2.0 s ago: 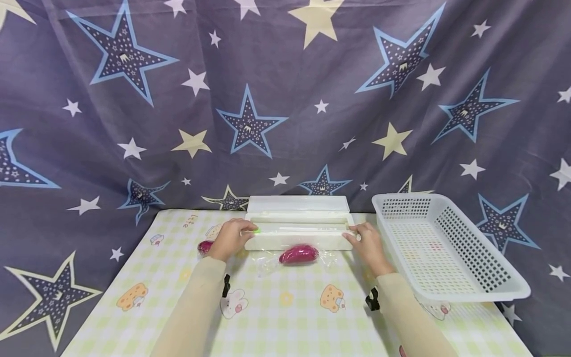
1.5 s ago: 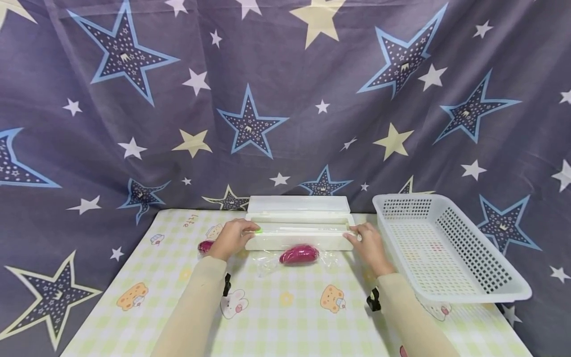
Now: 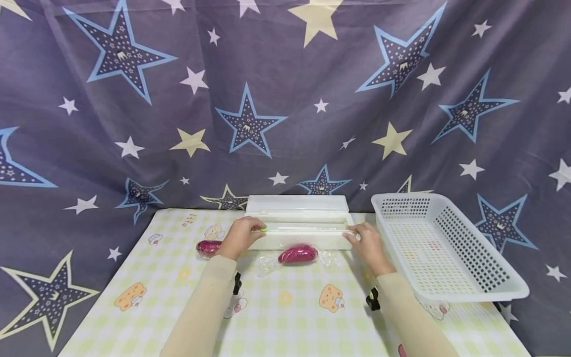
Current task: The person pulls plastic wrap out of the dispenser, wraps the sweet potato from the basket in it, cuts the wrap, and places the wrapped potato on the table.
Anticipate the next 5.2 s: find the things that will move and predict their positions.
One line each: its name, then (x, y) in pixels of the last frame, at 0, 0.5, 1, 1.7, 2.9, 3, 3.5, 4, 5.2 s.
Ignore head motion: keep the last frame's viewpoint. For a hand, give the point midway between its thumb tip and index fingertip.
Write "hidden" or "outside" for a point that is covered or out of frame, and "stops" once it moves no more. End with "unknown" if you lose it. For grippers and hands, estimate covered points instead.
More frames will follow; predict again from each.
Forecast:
green cutter slider: (264, 231) (268, 232) (275, 230) (279, 230) (287, 231) (289, 230) (295, 230) (301, 230) (312, 230)
left hand: (259, 231) (261, 230) (264, 230) (272, 229) (279, 229) (282, 228) (288, 228) (294, 228) (305, 228)

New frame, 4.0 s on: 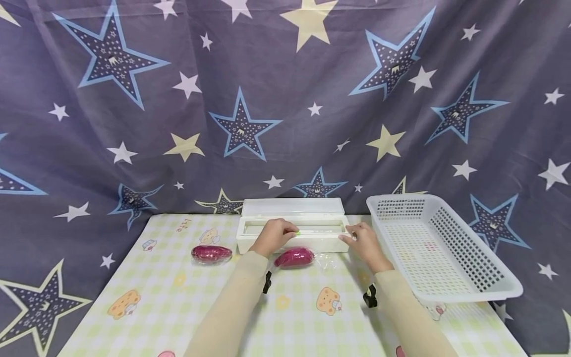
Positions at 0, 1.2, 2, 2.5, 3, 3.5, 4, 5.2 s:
green cutter slider: (297, 233) (308, 233) (327, 233) (339, 233) (340, 233) (340, 232) (341, 233) (346, 232)
left hand: (290, 232) (301, 231) (319, 231) (329, 231) (331, 231) (331, 230) (332, 231) (326, 228)

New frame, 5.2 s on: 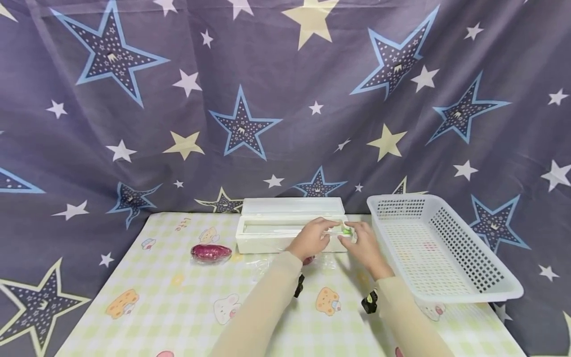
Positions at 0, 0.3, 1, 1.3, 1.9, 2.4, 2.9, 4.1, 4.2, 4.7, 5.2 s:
purple sweet potato in plastic wrap: (308, 261) (308, 261) (293, 261) (294, 261) (295, 266) (297, 274) (296, 278) (299, 284) stops
left hand: (326, 228) (311, 229) (287, 249) (286, 255) (286, 263) (288, 267) (286, 272) (280, 275) (279, 275) (276, 275) (282, 271)
right hand: (335, 229) (329, 233) (301, 248) (296, 253) (296, 259) (298, 265) (298, 268) (296, 276) (296, 276) (296, 273) (296, 270)

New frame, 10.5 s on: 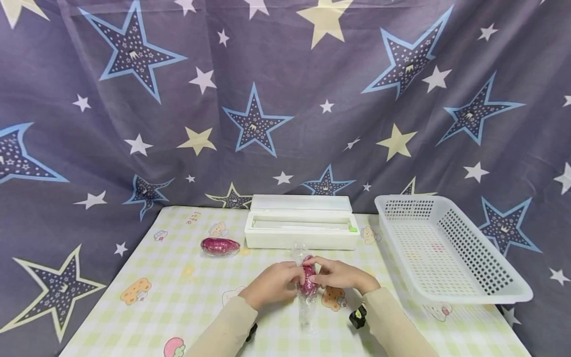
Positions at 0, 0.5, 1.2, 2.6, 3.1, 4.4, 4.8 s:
left hand: (292, 287) (302, 298) (305, 286) (300, 269) (299, 266) (300, 279) (298, 278)

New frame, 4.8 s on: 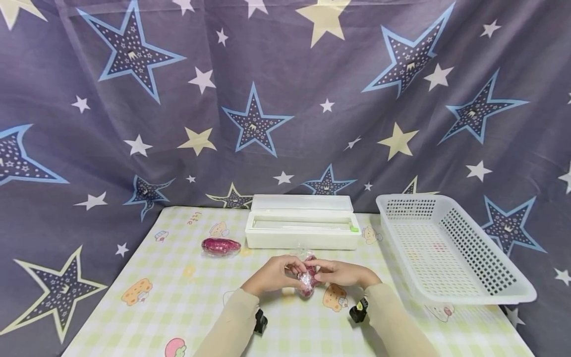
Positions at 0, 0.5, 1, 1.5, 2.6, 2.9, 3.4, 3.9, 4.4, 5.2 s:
left hand: (298, 278) (300, 279) (300, 275) (293, 261) (301, 261) (301, 259) (302, 258) (306, 262) (299, 259) (301, 265)

